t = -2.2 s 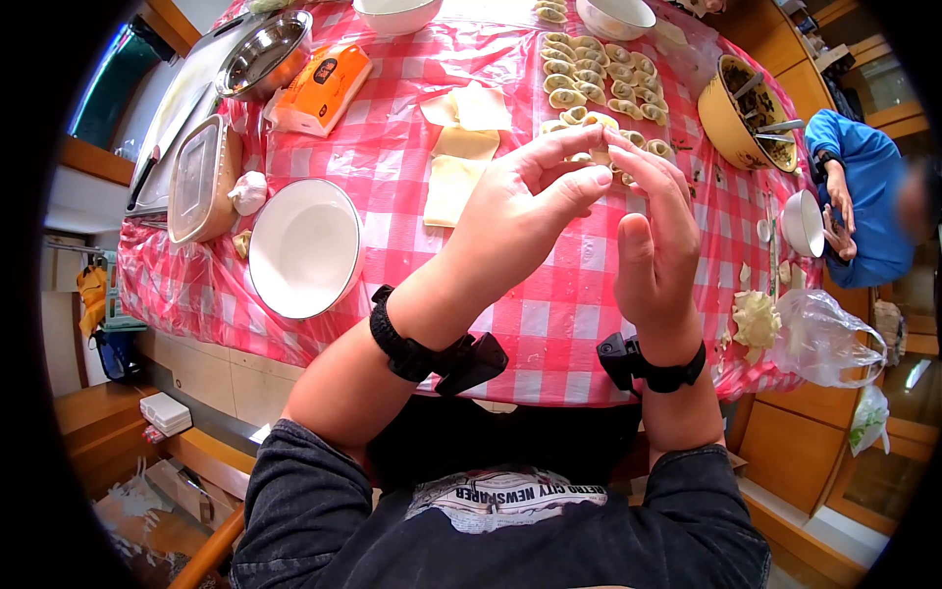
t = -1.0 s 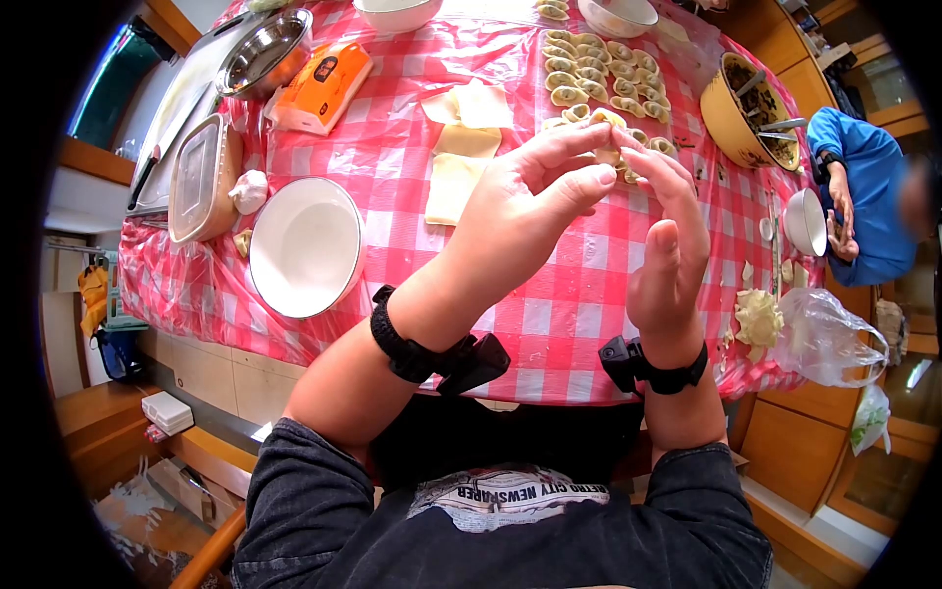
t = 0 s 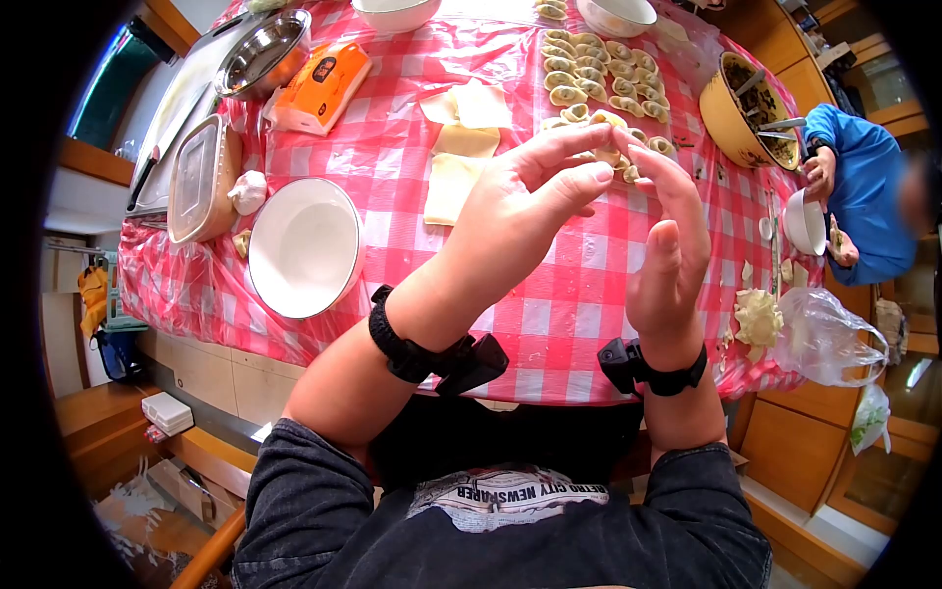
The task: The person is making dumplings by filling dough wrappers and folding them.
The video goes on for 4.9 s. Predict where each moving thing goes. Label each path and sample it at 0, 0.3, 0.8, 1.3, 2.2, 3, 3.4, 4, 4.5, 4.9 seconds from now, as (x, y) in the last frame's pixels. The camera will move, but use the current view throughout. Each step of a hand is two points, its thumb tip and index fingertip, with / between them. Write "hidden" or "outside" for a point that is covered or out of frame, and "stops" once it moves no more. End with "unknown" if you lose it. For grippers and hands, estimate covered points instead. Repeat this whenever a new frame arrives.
left hand: (598, 167)/(611, 128) (599, 169)/(611, 128) (601, 169)/(614, 129) (590, 158)/(606, 130) (582, 152)/(606, 127) (584, 154)/(604, 124) (585, 155)/(606, 123) (588, 149)/(605, 124) (579, 147)/(603, 122) (589, 151)/(606, 126)
right hand: (673, 220)/(632, 146) (672, 222)/(635, 146) (665, 223)/(633, 148) (669, 222)/(638, 142) (653, 230)/(632, 145) unknown

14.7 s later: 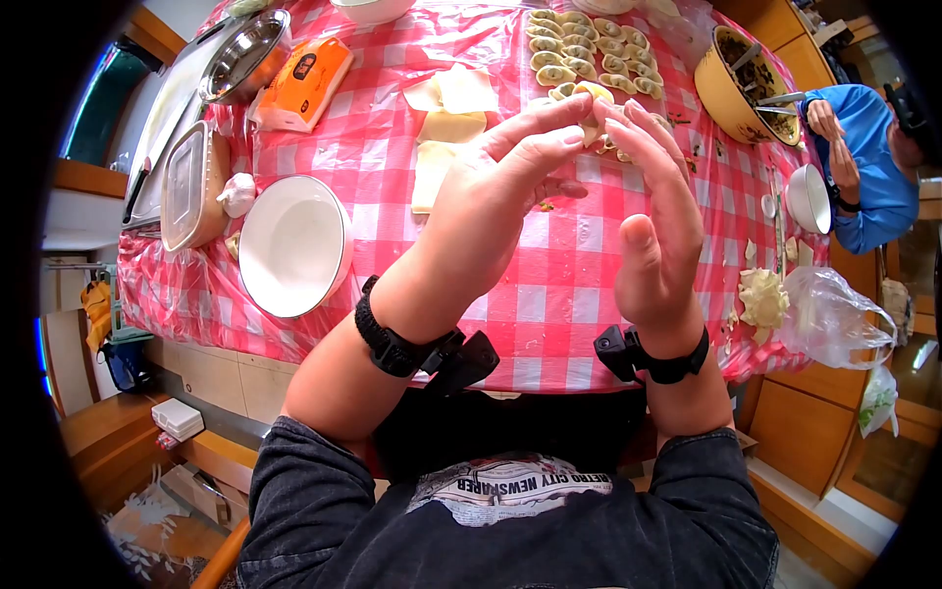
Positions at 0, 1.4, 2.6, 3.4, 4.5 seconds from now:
folded dumpling: (593, 109) (566, 91) (662, 105) (659, 101) (654, 104)
left hand: (563, 127)/(588, 98) (530, 109)/(560, 84) (679, 103)/(641, 97) (672, 95)/(646, 87) (662, 97)/(639, 93)
right hand: (625, 218)/(615, 122) (705, 227)/(653, 119) (828, 197)/(798, 126) (825, 194)/(791, 126) (819, 186)/(784, 126)

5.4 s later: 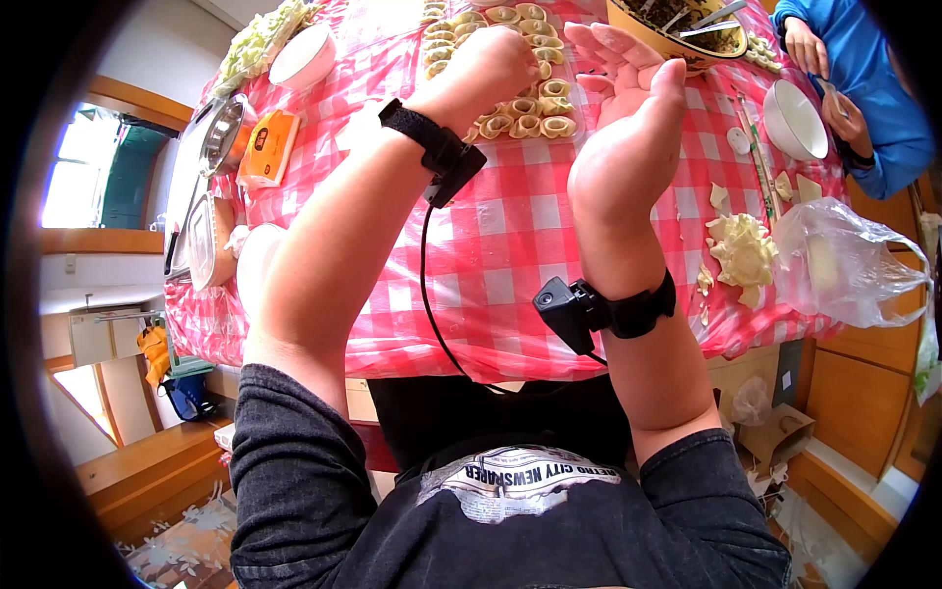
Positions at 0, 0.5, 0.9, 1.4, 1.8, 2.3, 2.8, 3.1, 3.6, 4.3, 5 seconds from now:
folded dumpling: (522, 90) (522, 90) (522, 90) (522, 90) (522, 90) (522, 88) (515, 61) (494, 58) (429, 134) (436, 133) (439, 162)
left hand: (538, 69)/(525, 61) (534, 64)/(522, 62) (540, 67)/(530, 65) (535, 50)/(523, 43) (515, 75)/(496, 69) (519, 82)/(500, 75) (516, 52)/(511, 56) (463, 55)/(480, 57) (401, 130)/(419, 137) (405, 148)/(416, 124) (405, 166)/(417, 148)
right hand: (680, 65)/(599, 26) (677, 64)/(595, 28) (679, 64)/(593, 30) (677, 62)/(596, 30) (675, 63)/(596, 31) (674, 62)/(593, 31) (659, 57)/(593, 31) (546, 51)/(528, 42) (428, 129)/(428, 116) (442, 118)/(445, 111) (431, 135)/(439, 127)

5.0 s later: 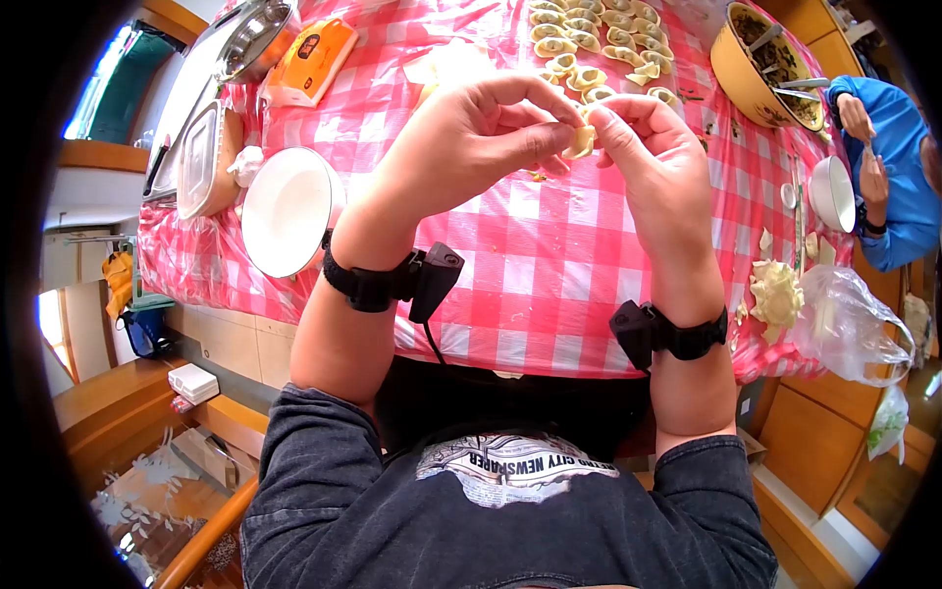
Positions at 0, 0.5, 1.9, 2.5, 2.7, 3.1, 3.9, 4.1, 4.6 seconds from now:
folded dumpling: (581, 138) (580, 127) (569, 130) (570, 121) stops
left hand: (565, 133)/(574, 116) (562, 137)/(562, 122) (560, 129)/(557, 122) (556, 129)/(555, 120) (554, 125)/(552, 120) (552, 125)/(554, 120) (552, 132)/(554, 126) (548, 133)/(550, 127) (543, 124)/(549, 120)
right hand: (599, 110)/(597, 103) (604, 110)/(596, 102) (578, 123)/(588, 98) (585, 120)/(588, 102) unknown

